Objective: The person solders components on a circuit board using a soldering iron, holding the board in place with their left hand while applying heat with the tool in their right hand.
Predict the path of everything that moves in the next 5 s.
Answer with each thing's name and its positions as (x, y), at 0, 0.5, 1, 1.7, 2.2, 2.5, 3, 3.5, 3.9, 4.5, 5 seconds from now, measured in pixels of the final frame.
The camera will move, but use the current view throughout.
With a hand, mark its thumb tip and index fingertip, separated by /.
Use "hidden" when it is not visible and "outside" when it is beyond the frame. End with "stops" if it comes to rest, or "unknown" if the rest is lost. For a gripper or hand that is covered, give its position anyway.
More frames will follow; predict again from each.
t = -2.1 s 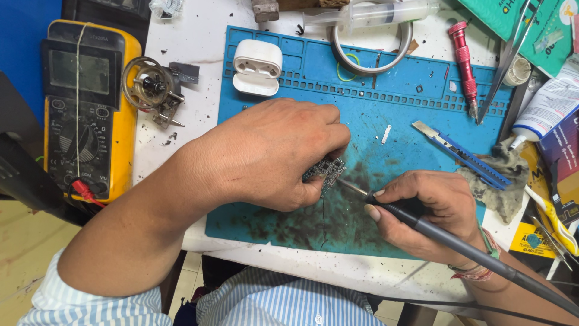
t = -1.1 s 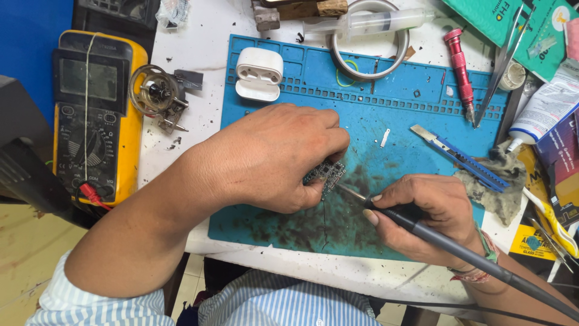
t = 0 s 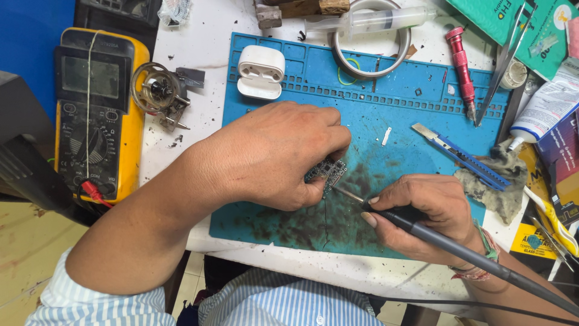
black soldering iron: (449, 247) (449, 248) (451, 248) (452, 248) (455, 246) (455, 242) (454, 238) stops
right hand: (368, 218)/(379, 207) (368, 219)/(380, 209) (371, 219)/(383, 209) (371, 219)/(383, 210) (377, 212)/(389, 204) (379, 207)/(390, 201) (380, 203)/(392, 197) (380, 202)/(392, 196) (377, 205)/(389, 198) (376, 206)/(388, 199) (378, 200)/(390, 194)

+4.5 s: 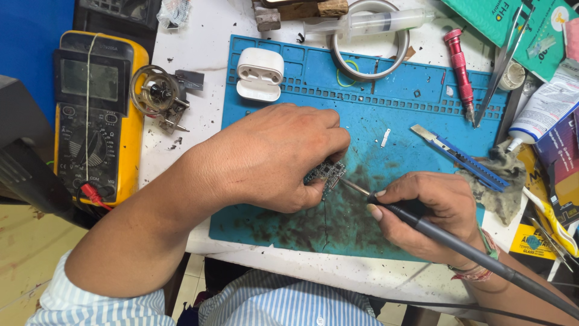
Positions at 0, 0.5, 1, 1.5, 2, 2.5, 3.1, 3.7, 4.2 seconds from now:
black soldering iron: (452, 242) (454, 238) (455, 238) (453, 239) (454, 238) (466, 228) (422, 254) (469, 250) (457, 251)
left hand: (317, 186)/(324, 161) (317, 186)/(324, 161) (317, 186)/(324, 161) (318, 185)/(325, 161) (317, 185)/(324, 161) (309, 202)/(327, 152) (311, 193)/(321, 149) (314, 195)/(326, 150) (318, 180)/(327, 149)
right hand: (376, 207)/(388, 200) (379, 202)/(391, 195) (380, 202)/(392, 194) (379, 203)/(390, 195) (379, 201)/(391, 194) (399, 182)/(409, 175) (391, 215)/(379, 200) (392, 193)/(404, 189) (375, 208)/(387, 201)

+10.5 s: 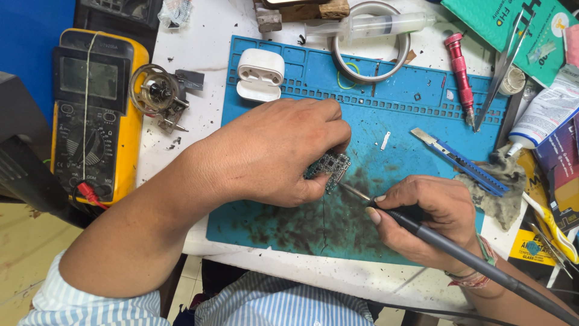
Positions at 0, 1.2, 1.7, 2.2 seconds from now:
left hand: (320, 182)/(329, 149) (321, 181)/(329, 149) (319, 181)/(328, 148) (311, 192)/(325, 146)

